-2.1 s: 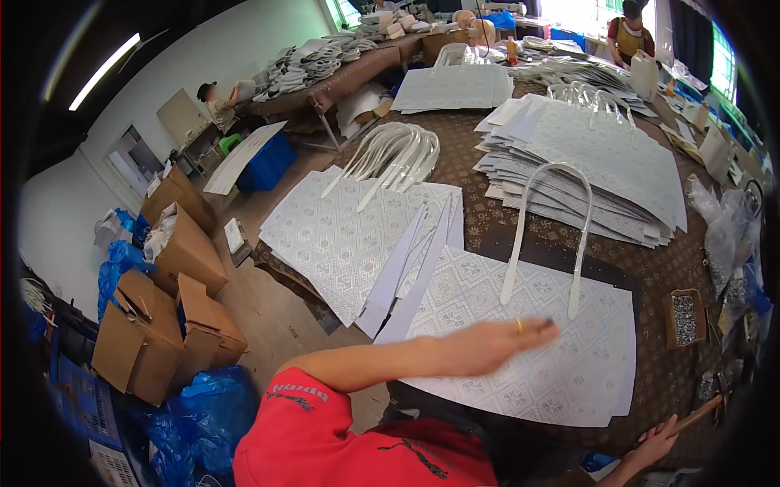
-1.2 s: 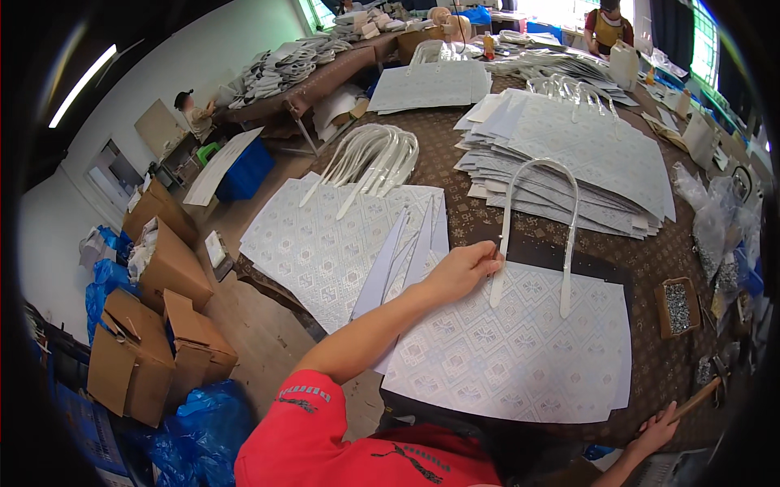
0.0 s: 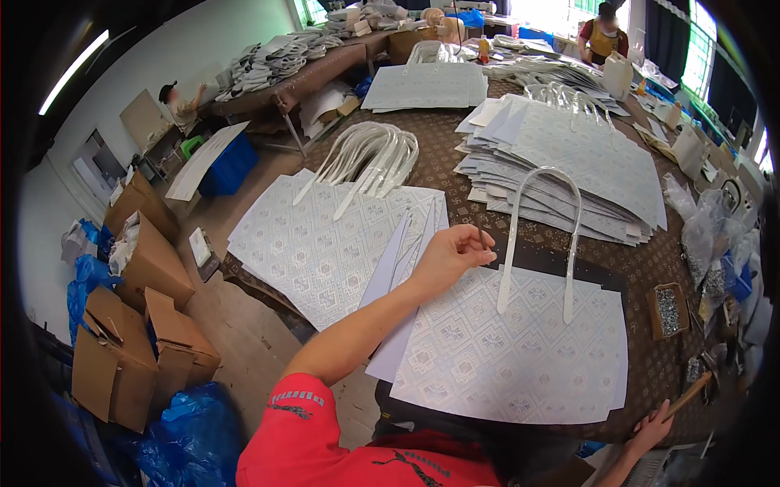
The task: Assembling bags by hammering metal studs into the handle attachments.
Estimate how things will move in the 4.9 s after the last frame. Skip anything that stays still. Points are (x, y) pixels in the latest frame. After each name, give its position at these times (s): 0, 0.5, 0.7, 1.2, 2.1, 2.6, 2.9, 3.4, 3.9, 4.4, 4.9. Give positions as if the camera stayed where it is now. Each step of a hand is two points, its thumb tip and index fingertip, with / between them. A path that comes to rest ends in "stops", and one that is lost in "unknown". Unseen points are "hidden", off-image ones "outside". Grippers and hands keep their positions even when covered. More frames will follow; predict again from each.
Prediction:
wooden-handled hammer: (687, 394) (701, 367) (683, 356) (627, 336) (662, 269) (633, 300) (613, 310) (570, 303) (676, 311) (665, 326) (635, 299)
thin metal punch: (483, 239) (496, 243) (496, 249) (509, 257) (512, 267) (505, 272) (506, 282) (511, 287) (560, 271) (574, 277) (575, 287)
left hand: (491, 254)/(492, 246) (500, 259)/(498, 251) (500, 263)/(499, 257) (511, 264)/(512, 261) (507, 284)/(507, 280) (504, 286)/(504, 285) (506, 295)/(503, 292) (509, 300)/(503, 296) (559, 281)/(558, 281) (574, 286)/(572, 285) (576, 294)/(575, 288)
right hand: (669, 400)/(664, 403) (676, 388)/(669, 392) (655, 389)/(649, 393) (606, 383)/(598, 391) (635, 313)/(628, 319) (609, 359)/(606, 373) (594, 368)/(591, 376) (589, 342)/(587, 350) (647, 371)/(641, 381) (643, 378)/(635, 385) (623, 340)/(625, 343)

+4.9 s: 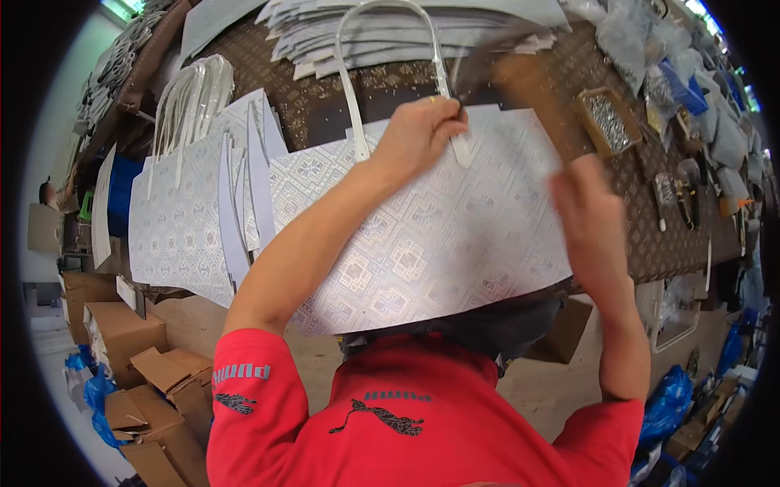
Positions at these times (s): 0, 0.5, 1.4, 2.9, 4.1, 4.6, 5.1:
wooden-handled hammer: (548, 110) (625, 147) (601, 146) (655, 205) stops
thin metal punch: (461, 118) (462, 122) (464, 124) hidden (180, 255) (154, 240) (123, 193)
white patterned bag panel with handle: (420, 219) (420, 219) (420, 219) outside (222, 3) stops
white patterned bag panel with handle: (178, 217) (178, 217) (178, 217) (178, 217) (178, 217) (178, 215) (141, 150)
left hand: (466, 126)/(462, 119) (465, 137)/(463, 134) (474, 135)/(459, 128) outside (188, 285)/(182, 260) (166, 268)/(161, 246) (135, 249)/(121, 233)
right hand: (551, 172)/(558, 175) (609, 229)/(605, 245) (599, 222)/(600, 235) (633, 226)/(623, 236) (638, 215)/(640, 210) (637, 217)/(637, 214) (632, 217)/(625, 216)

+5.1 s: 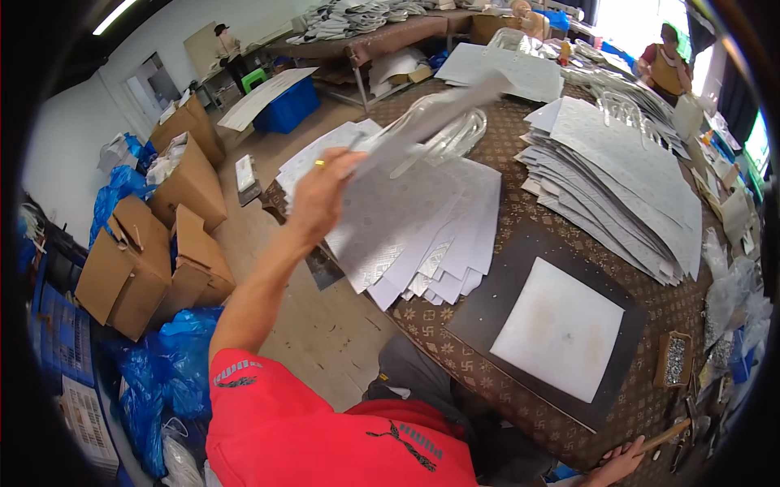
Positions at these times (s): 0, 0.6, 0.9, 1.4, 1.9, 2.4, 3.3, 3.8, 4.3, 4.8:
wooden-handled hammer: (664, 436) (667, 435) (665, 436) (665, 436) (665, 438) (663, 438) (665, 398) (713, 372) (651, 331) (613, 336)
thin metal punch: (353, 142) (545, 386) (552, 368) hidden hidden hidden (541, 265) (546, 269) (535, 263) (533, 283)
white patterned bag panel with handle: (408, 140) (501, 332) (506, 336) (519, 345) (519, 352) stops
left hand: (320, 187)/(328, 167) (515, 401)/(534, 387) (527, 405)/(539, 378) (543, 286)/(534, 262) (543, 285)/(543, 261) (519, 234)/(535, 199) (538, 277)/(539, 273) (540, 280)/(538, 276) (536, 271)/(533, 272) (529, 293)/(527, 290)
right hand: (644, 434)/(639, 432) (646, 435)/(645, 434) (644, 436)/(646, 437) (642, 437)/(645, 437) (640, 437)/(635, 439) (643, 440)/(634, 448) (622, 421)/(619, 422) (636, 360)/(632, 368) (602, 391)/(600, 401) (571, 392)/(573, 399)

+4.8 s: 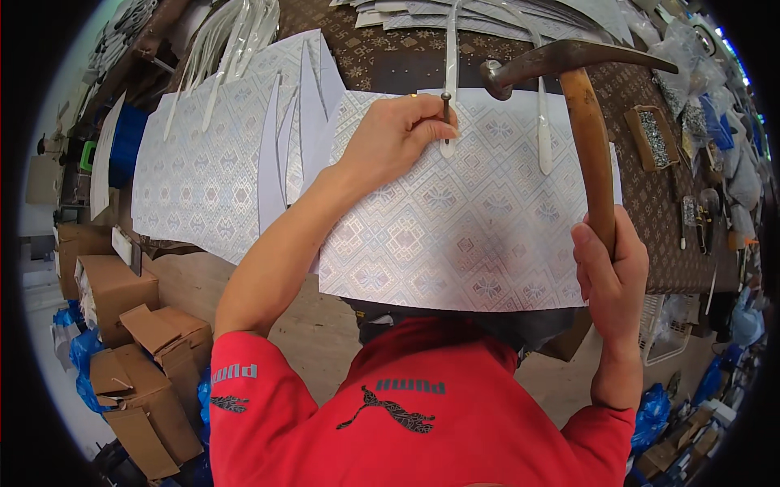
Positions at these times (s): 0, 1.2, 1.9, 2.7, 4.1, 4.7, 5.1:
wooden-handled hammer: (591, 136) (719, 170) (703, 182) (696, 192) (679, 212) (676, 216) (677, 218)
thin metal punch: (446, 116) (497, 99) (550, 113) (546, 125) (512, 249) hidden hidden
white patterned bag panel with handle: (463, 201) (463, 201) (463, 201) (463, 201) (463, 201) outside outside
left hand: (448, 130)/(443, 128) (503, 109)/(495, 110) (553, 127)/(547, 122) (549, 136)/(544, 133) (475, 260)/(503, 246) unknown
right hand: (577, 228)/(582, 234) (680, 247)/(674, 239) (678, 242)/(672, 249) (666, 261)/(662, 267) (656, 240)/(651, 253) (654, 233)/(646, 244) (655, 233)/(647, 241)

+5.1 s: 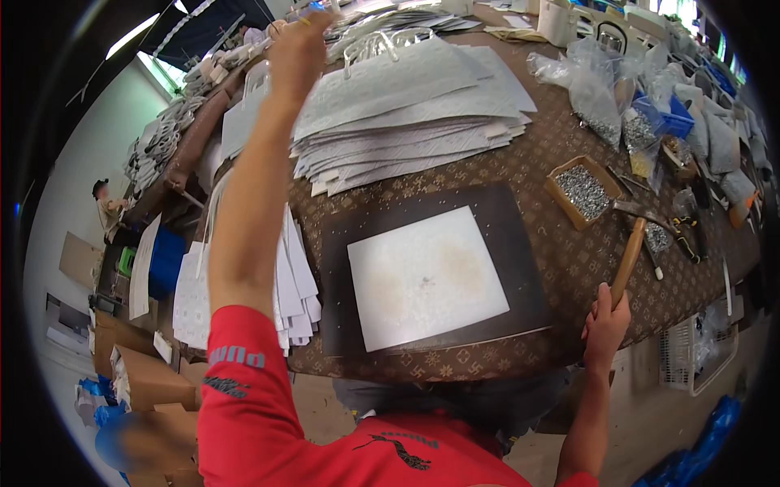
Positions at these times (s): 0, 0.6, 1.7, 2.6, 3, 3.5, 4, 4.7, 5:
wooden-handled hammer: (629, 256) (637, 258) (638, 260) (641, 264) (643, 257) (624, 263) (637, 263) (508, 251) (469, 257)
thin metal punch: hidden (234, 262) (234, 334) (381, 358) (492, 357) hidden hidden (363, 248) (368, 242)
white patterned bag panel with handle: (274, 55) (262, 120) (262, 120) hidden hidden hidden hidden hidden hidden
white patterned bag panel with handle: (195, 292) (195, 292) (216, 311) (183, 281) (420, 311) (438, 312) (437, 317) (429, 317) (429, 317)
left hand: (329, 35)/(335, 22) (243, 292)/(240, 277) (228, 352)/(232, 334) (239, 294)/(236, 284) (474, 386)/(474, 362) (344, 271)/(340, 250) (314, 257)/(315, 220) (370, 261)/(370, 259) (373, 261)/(371, 254)
right hand: (607, 284)/(602, 296) (612, 284)/(612, 286) (617, 278)/(614, 286) (619, 284)/(616, 291) (613, 288)/(612, 301) (597, 294)/(596, 303) (607, 298)/(606, 305) (499, 317)/(506, 317) (464, 326)/(474, 328)

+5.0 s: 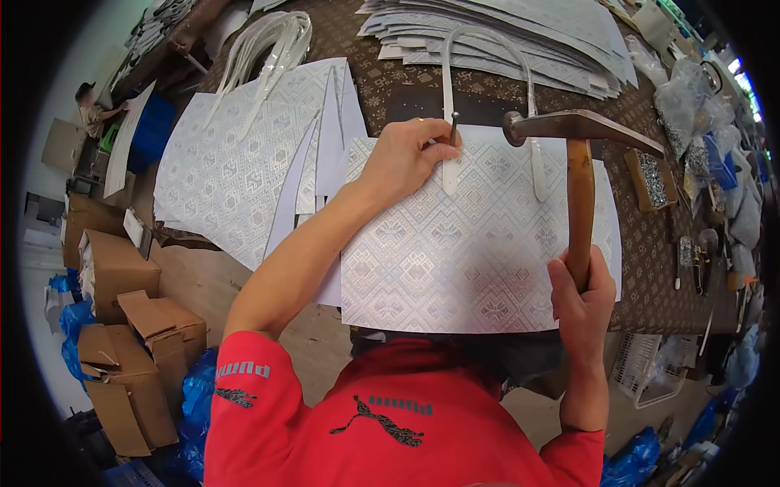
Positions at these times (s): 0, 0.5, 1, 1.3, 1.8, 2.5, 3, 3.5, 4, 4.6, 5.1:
wooden-handled hammer: (580, 192) (518, 154) (612, 195) (589, 200) (580, 172) (674, 212) (691, 202) (663, 193) (649, 203) (633, 215) (679, 240)
thin metal punch: (453, 130) (455, 135) (442, 140) (447, 154) (458, 160) (534, 136) (540, 142) (539, 121) (547, 165) (548, 172) (514, 297)
left hand: (454, 154)/(452, 145) (456, 157)/(452, 148) (450, 155)/(445, 150) (451, 174)/(445, 170) (453, 180)/(449, 176) (539, 153)/(533, 147) (541, 157)/(537, 154) (544, 149)/(538, 147) (549, 180)/(543, 176) (539, 178)/(540, 169) (486, 309)/(508, 289)
right hand: (553, 263)/(560, 268) (567, 209)/(567, 215) (593, 274)/(587, 284) (574, 276)/(570, 286) (584, 252)/(588, 256) (647, 279)/(636, 286) (660, 266)/(650, 274) (642, 257)/(635, 266) unknown

